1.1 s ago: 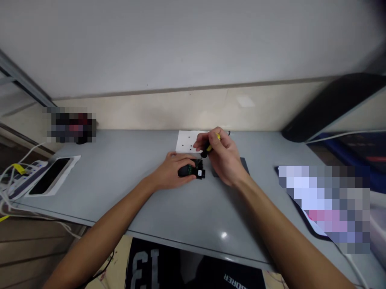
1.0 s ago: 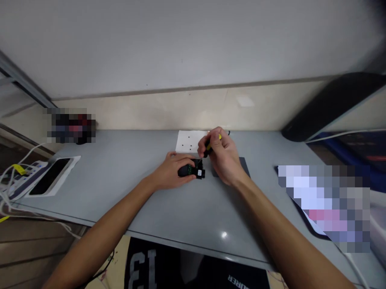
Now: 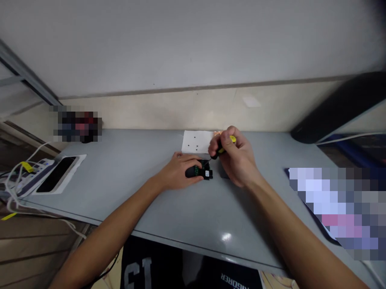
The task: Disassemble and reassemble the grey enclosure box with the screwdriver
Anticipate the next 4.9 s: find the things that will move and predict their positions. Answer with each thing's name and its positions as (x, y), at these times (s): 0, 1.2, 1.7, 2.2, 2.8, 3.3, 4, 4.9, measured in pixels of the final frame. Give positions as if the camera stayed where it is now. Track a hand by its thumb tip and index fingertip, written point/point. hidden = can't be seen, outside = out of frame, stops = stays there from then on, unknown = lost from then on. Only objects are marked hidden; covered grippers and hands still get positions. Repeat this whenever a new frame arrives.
right hand: (223, 132)/(225, 144) (221, 132)/(223, 142) (221, 132)/(227, 139) (219, 133)/(226, 141) (225, 129)/(225, 141) (227, 129)/(222, 140) (226, 129)/(220, 139) (227, 129)/(223, 134)

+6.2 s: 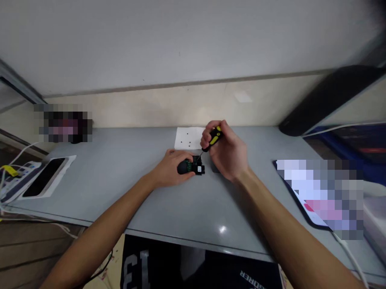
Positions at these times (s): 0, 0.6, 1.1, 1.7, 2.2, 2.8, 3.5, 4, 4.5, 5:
right hand: (226, 117)/(210, 130) (222, 118)/(211, 134) (225, 117)/(207, 126) (222, 118)/(205, 123) (225, 116)/(214, 131) (233, 116)/(218, 133) (215, 122)/(217, 137) (223, 117)/(207, 127) (215, 124)/(212, 134) (216, 123)/(207, 130)

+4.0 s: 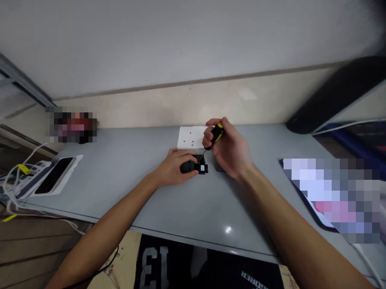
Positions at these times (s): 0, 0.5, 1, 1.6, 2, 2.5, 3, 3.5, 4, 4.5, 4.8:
right hand: (226, 114)/(209, 125) (217, 122)/(214, 133) (218, 121)/(209, 129) (221, 120)/(215, 133) (222, 118)/(220, 134) (212, 124)/(217, 131) (215, 123)/(218, 131) (215, 122)/(215, 134) (213, 122)/(209, 131) (215, 122)/(216, 132) (227, 115)/(213, 124)

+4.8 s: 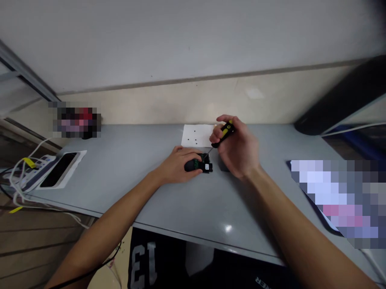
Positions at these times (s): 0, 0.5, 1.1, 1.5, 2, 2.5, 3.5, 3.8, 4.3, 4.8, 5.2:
left hand: (201, 171)/(202, 164) (201, 170)/(202, 163) (201, 171)/(201, 165) (201, 171)/(202, 164) (200, 170)/(202, 164) (200, 171)/(201, 161) (201, 169)/(202, 160) (200, 169)/(202, 160) (190, 152)/(191, 149) (185, 153)/(187, 155) (185, 155)/(186, 154)
right hand: (236, 113)/(221, 121) (233, 115)/(222, 124) (222, 124)/(225, 133) (226, 120)/(227, 132) (231, 117)/(231, 132) (236, 113)/(234, 131) (228, 117)/(229, 132) stops

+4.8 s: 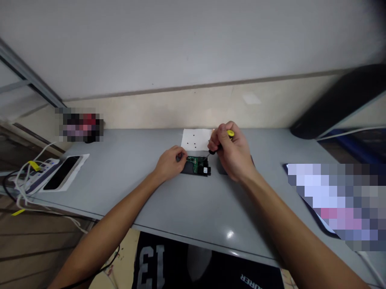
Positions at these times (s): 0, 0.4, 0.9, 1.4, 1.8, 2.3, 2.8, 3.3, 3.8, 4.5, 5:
black and yellow screwdriver: (218, 146) (220, 146) (217, 143) (217, 144) (217, 143) (213, 142) (209, 144) (210, 141) (214, 140) (216, 142) (217, 141)
left hand: (185, 156)/(187, 159) (184, 159)/(186, 158) (185, 157)/(186, 158) (203, 175)/(205, 158) (203, 176)/(202, 164) (204, 175)/(201, 167) (204, 175)/(201, 168) (204, 175)/(201, 168) (204, 175)/(201, 168) (183, 151)/(184, 149) (110, 140)/(104, 138)
right hand: (221, 124)/(224, 136) (223, 123)/(224, 136) (229, 120)/(218, 133) (223, 122)/(216, 136) (212, 127)/(217, 136) (218, 124)/(214, 136) (214, 126)/(208, 135) (218, 122)/(209, 126) (223, 120)/(209, 123) stops

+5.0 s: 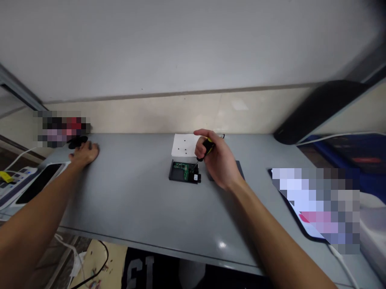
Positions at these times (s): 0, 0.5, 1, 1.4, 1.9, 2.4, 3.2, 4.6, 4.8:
left hand: (97, 146)/(91, 143) (95, 143)/(88, 140) (95, 143)/(87, 141) (95, 141)/(87, 140) (95, 140)/(88, 141) (97, 143)/(95, 145) (181, 171)/(186, 170) (191, 183)/(190, 174) (191, 182)/(192, 175)
right hand: (211, 130)/(195, 135) (211, 131)/(197, 135) (212, 131)/(197, 135) (211, 132)/(196, 136) (212, 129)/(195, 133) (207, 134)/(193, 139) (209, 132)/(199, 142) (211, 129)/(200, 139) (206, 136)/(198, 145)

